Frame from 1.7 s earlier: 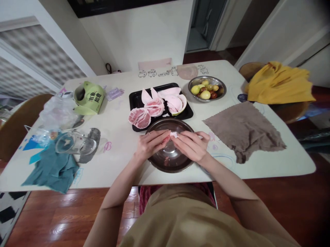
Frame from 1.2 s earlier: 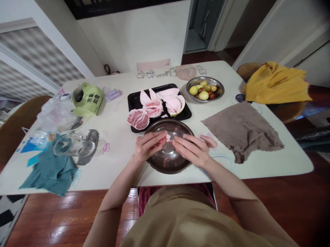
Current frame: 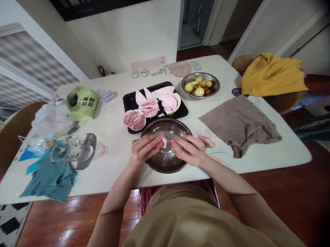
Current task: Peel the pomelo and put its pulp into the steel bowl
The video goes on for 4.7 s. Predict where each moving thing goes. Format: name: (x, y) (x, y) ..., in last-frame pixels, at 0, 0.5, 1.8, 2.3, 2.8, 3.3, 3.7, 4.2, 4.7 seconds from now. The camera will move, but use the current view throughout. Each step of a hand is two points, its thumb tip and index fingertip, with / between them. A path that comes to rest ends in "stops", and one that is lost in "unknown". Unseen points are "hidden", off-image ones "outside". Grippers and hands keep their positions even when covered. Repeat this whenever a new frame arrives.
pink pomelo segment: (160, 143) (157, 139) (159, 142) (160, 140) (154, 136) (155, 132) (154, 132) (155, 137) (155, 136)
left hand: (160, 142)/(164, 136) (157, 138)/(160, 133) (158, 141)/(162, 136) (159, 140)/(162, 134) (155, 135)/(158, 130) (152, 134)/(156, 128) (154, 134)/(155, 129) (153, 139)/(153, 134) (155, 137)/(157, 132)
right hand: (172, 142)/(171, 147) (170, 141)/(167, 144) (175, 137)/(172, 138) (164, 143)/(167, 141) (173, 136)/(171, 137) (172, 132)/(172, 135) (164, 137)/(166, 134) (168, 136)/(166, 138) (172, 135)/(163, 131)

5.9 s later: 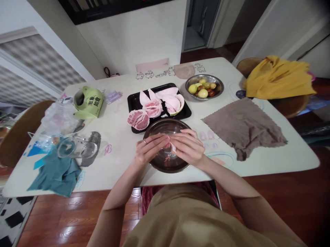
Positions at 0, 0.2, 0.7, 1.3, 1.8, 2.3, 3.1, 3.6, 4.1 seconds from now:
pale strip of pomelo membrane: (173, 147) (174, 148) (178, 145) (173, 138) (171, 141) (173, 140) (171, 146) (171, 151) (174, 149)
right hand: (172, 145)/(167, 145) (171, 147)/(169, 145) (172, 143)/(170, 144) (174, 136)/(170, 137) (173, 140)/(167, 139) (176, 139)/(169, 136) (172, 145)/(164, 141) (174, 149)/(164, 143) (176, 144)/(166, 142)

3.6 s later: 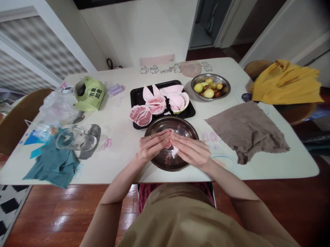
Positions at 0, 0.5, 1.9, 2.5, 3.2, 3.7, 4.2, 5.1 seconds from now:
pink pomelo segment: (168, 142) (170, 143) (171, 144) (169, 142) (170, 140) (166, 145) (171, 149) (167, 151)
pale strip of pomelo membrane: (175, 150) (178, 148) (180, 146) (178, 143) (185, 148) (177, 151) (187, 140) (183, 122)
left hand: (165, 144)/(173, 140) (166, 146)/(173, 143) (169, 146)/(175, 140) (166, 143)/(174, 139) (166, 143)/(172, 139) (163, 143)/(170, 139) (167, 150)/(176, 146) unknown
right hand: (177, 148)/(169, 141) (179, 143)/(170, 140) (179, 142)/(172, 137) (177, 142)/(170, 135) (182, 144)/(176, 136) (179, 147)/(171, 140) (182, 137)/(178, 132) (186, 124)/(181, 120)

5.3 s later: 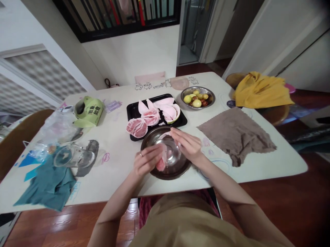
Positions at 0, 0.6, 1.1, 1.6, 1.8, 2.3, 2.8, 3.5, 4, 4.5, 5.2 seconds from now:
pink pomelo segment: (161, 159) (154, 139) (153, 138) (151, 138) (153, 140) (155, 141) (160, 148) (157, 149) (160, 155) (161, 157) (160, 150)
pale strip of pomelo membrane: (176, 140) (177, 114) (169, 113) stops
left hand: (160, 158)/(159, 154) (154, 139)/(152, 135) (154, 137)/(150, 133) (155, 140)/(150, 137) (156, 140)/(151, 136) (160, 142)/(156, 137) (161, 150)/(163, 146) (158, 151)/(162, 147) (160, 155)/(165, 150) (160, 160)/(163, 158) (158, 150)/(163, 146)
right hand: (178, 139)/(170, 132) (179, 116)/(175, 115) (173, 116)/(167, 113) (165, 144)/(160, 139) (167, 144)/(161, 141) (164, 142)/(160, 136) (171, 143)/(164, 139) (166, 152)/(160, 149) (165, 157)/(163, 155) (164, 155)/(162, 155) (169, 151)/(163, 146)

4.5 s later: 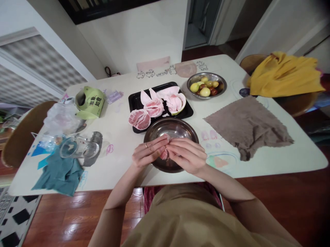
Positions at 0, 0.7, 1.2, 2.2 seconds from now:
pink pomelo segment: (164, 152) (164, 144) (165, 148) (170, 152)
left hand: (163, 154)/(167, 152) (162, 143)/(167, 140) (163, 152)/(167, 147) (167, 157)/(171, 154)
right hand: (168, 149)/(165, 149) (173, 145)/(167, 140) (171, 149)/(167, 148) (172, 152)/(169, 153)

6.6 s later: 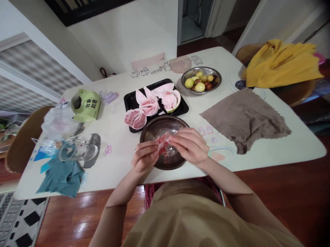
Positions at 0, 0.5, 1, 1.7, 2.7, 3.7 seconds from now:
pink pomelo segment: (161, 143) (156, 140) (154, 138) (157, 143) (163, 143) (165, 145)
left hand: (160, 153)/(153, 154) (161, 144)/(152, 142) (162, 139)/(159, 130) (163, 145)/(160, 139) (159, 151)/(161, 146) (160, 153)/(160, 150)
right hand: (170, 142)/(169, 136) (168, 143)/(163, 141) (166, 139)/(160, 135) (166, 141)/(162, 139) (170, 148)/(160, 149) (180, 130)/(176, 127)

